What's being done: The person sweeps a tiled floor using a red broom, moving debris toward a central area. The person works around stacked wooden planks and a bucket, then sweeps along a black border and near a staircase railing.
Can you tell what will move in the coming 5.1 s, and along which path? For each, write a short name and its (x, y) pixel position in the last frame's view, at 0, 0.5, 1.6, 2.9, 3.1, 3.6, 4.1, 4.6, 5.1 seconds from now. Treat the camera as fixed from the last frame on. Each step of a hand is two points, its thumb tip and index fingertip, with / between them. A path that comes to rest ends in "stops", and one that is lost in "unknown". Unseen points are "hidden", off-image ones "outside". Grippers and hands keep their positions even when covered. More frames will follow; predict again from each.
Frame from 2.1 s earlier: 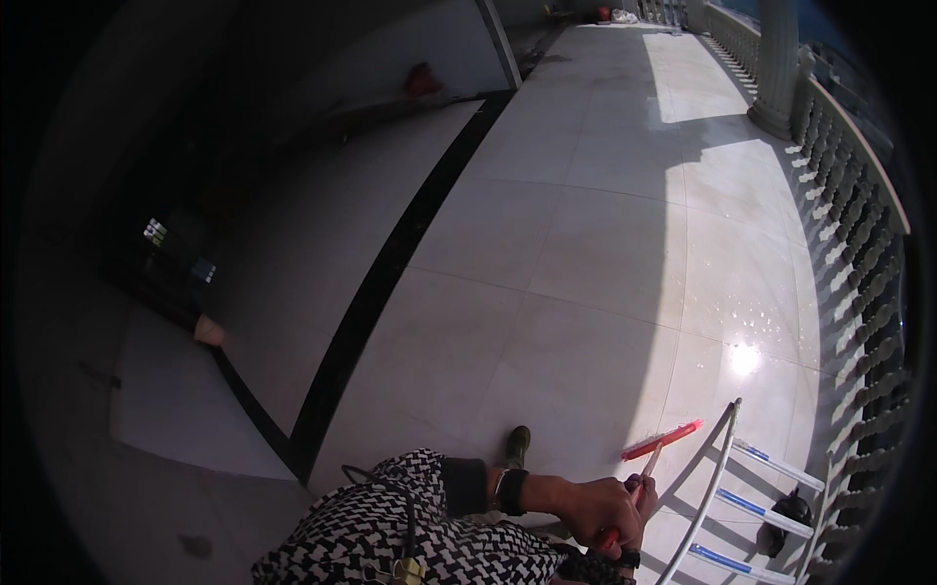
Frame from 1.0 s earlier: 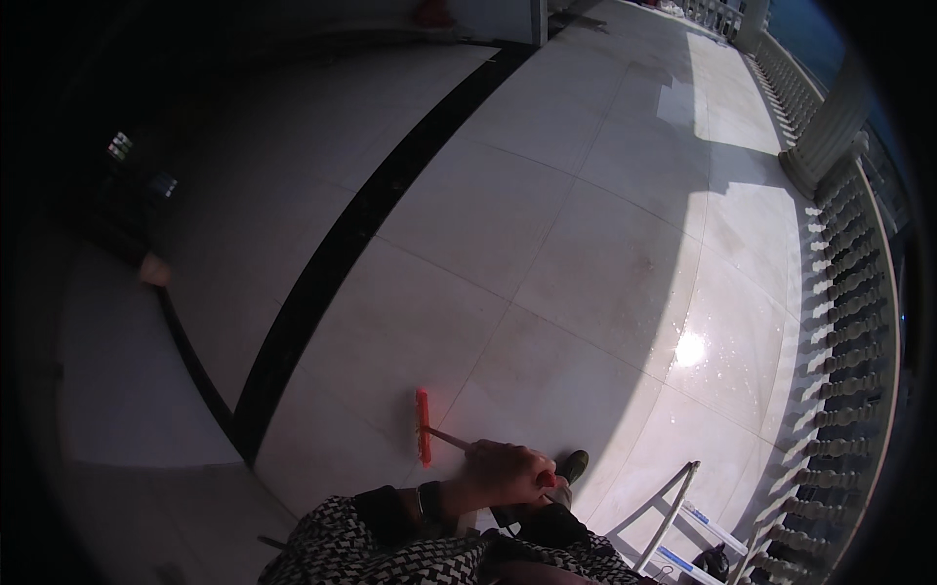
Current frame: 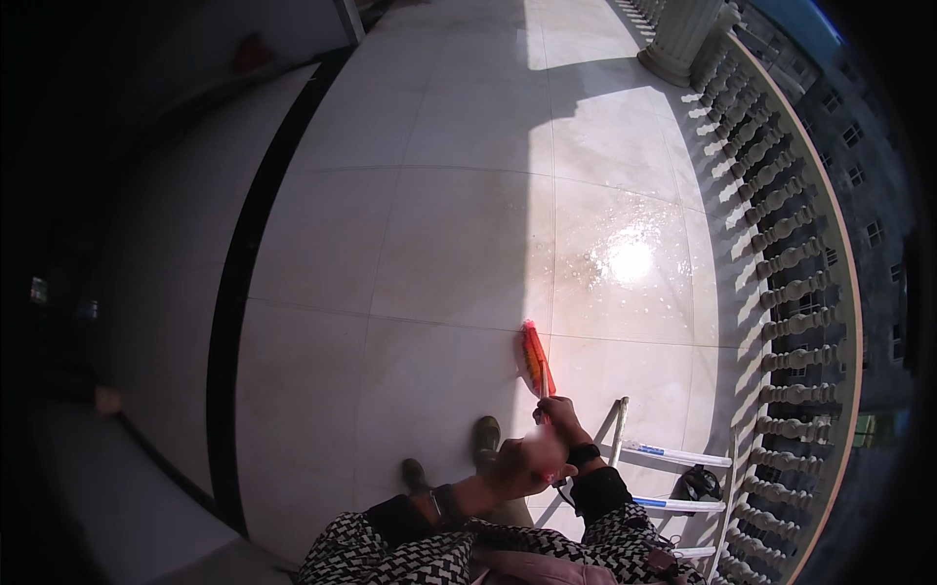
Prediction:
red broom: (543, 380) (484, 389) (405, 382) (357, 354) (298, 403) (305, 375) (436, 344) (218, 398) (360, 288)
left hand: (569, 469)/(553, 462) (485, 532)/(471, 522) (384, 562)/(380, 555) (341, 570)/(347, 569) (344, 566)/(352, 567) (373, 570)/(380, 570) (365, 528)/(371, 528) (303, 466)/(312, 470) (286, 475)/(296, 481)
right hand: (540, 402)/(538, 404) (491, 422)/(494, 426) (462, 359)/(445, 351) (361, 341)/(371, 333) (311, 379)/(306, 374) (347, 364)/(338, 356) (492, 320)/(490, 311) (245, 378)/(242, 378) (369, 273)/(371, 267)

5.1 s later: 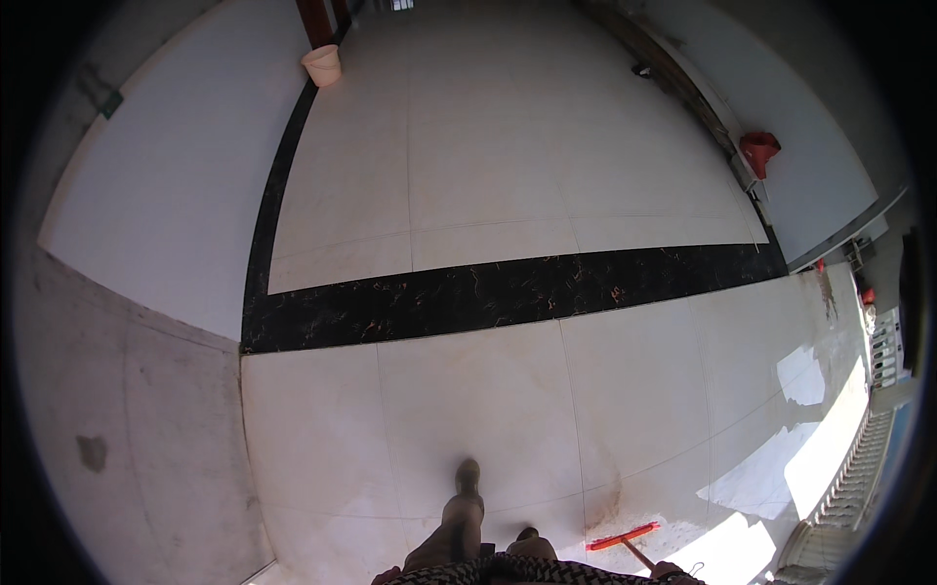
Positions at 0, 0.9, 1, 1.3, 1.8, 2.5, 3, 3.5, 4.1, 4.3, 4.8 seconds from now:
red broom: (637, 553) outside outside (632, 556) (644, 478) (679, 454) outside (727, 494) outside (744, 540) (733, 541)
left hand: (420, 547)/(415, 550) outside outside (462, 580)/(449, 577) (471, 522)/(456, 522) (497, 531)/(479, 532) (556, 533)/(536, 534) (633, 530)/(621, 528) (686, 497)/(674, 509) (691, 502)/(679, 513) (703, 533)/(691, 541)
right hand: (655, 575)/(656, 562) outside outside outside (650, 534)/(651, 519) (678, 511)/(682, 496) outside (719, 544)/(723, 530) outside (742, 582)/(743, 574) (727, 584)/(730, 574)

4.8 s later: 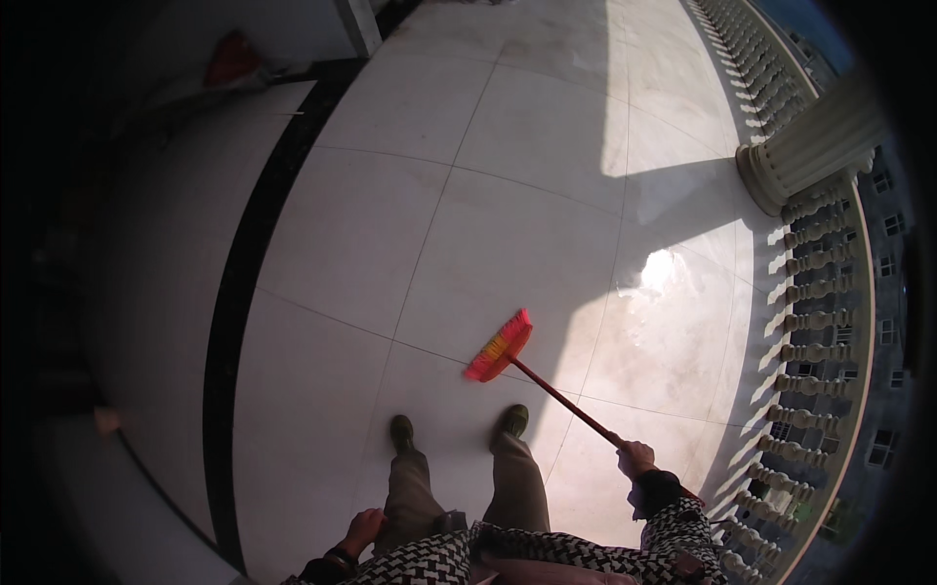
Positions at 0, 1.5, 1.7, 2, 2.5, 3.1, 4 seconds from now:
red broom: (561, 398) (682, 336) (590, 273) (651, 283) (762, 333) (605, 208) (614, 155)
left hand: (379, 511)/(383, 520) (463, 450)/(471, 463) (508, 466)/(497, 472) (542, 461)/(535, 473) (594, 419)/(584, 426) (621, 376)/(611, 377) (650, 328)/(650, 337)
right hand: (619, 453)/(612, 435) (738, 378)/(732, 366) (663, 320)/(652, 307) (710, 329)/(699, 314) (796, 366)/(791, 361) (661, 228)/(658, 228) (665, 173)/(658, 174)

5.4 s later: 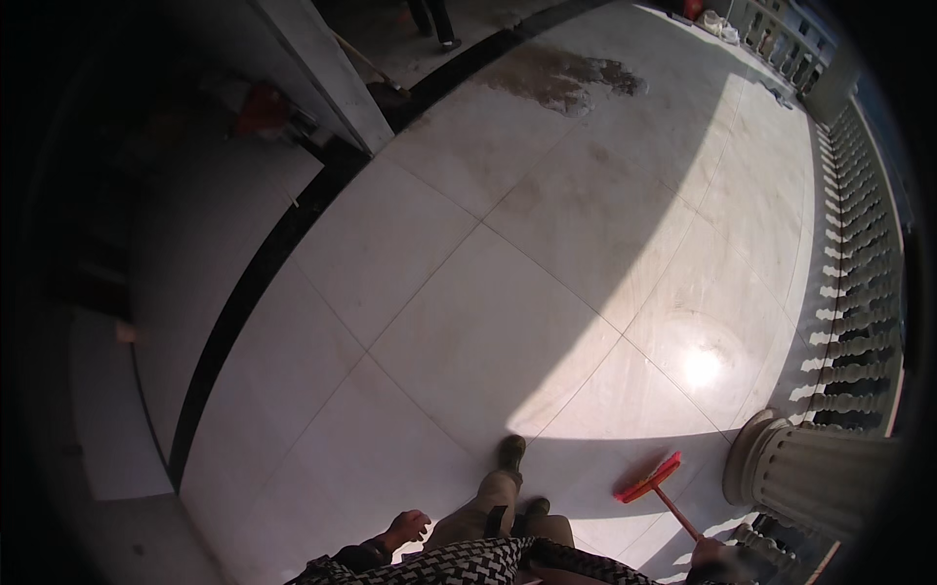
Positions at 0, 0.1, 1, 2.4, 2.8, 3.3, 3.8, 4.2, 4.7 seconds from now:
red broom: (672, 507) (702, 525) (684, 543) (629, 568) outside (649, 570) outside outside outside
left hand: (427, 518)/(429, 524) (435, 514)/(437, 520) (532, 536)/(522, 541) (486, 533)/(478, 535) (441, 530)/(437, 532) (484, 575)/(478, 577) outside outside (635, 561)/(626, 559)
right hand: (699, 541)/(699, 534) (716, 548)/(716, 542) outside/(702, 572) outside outside outside outside outside outside

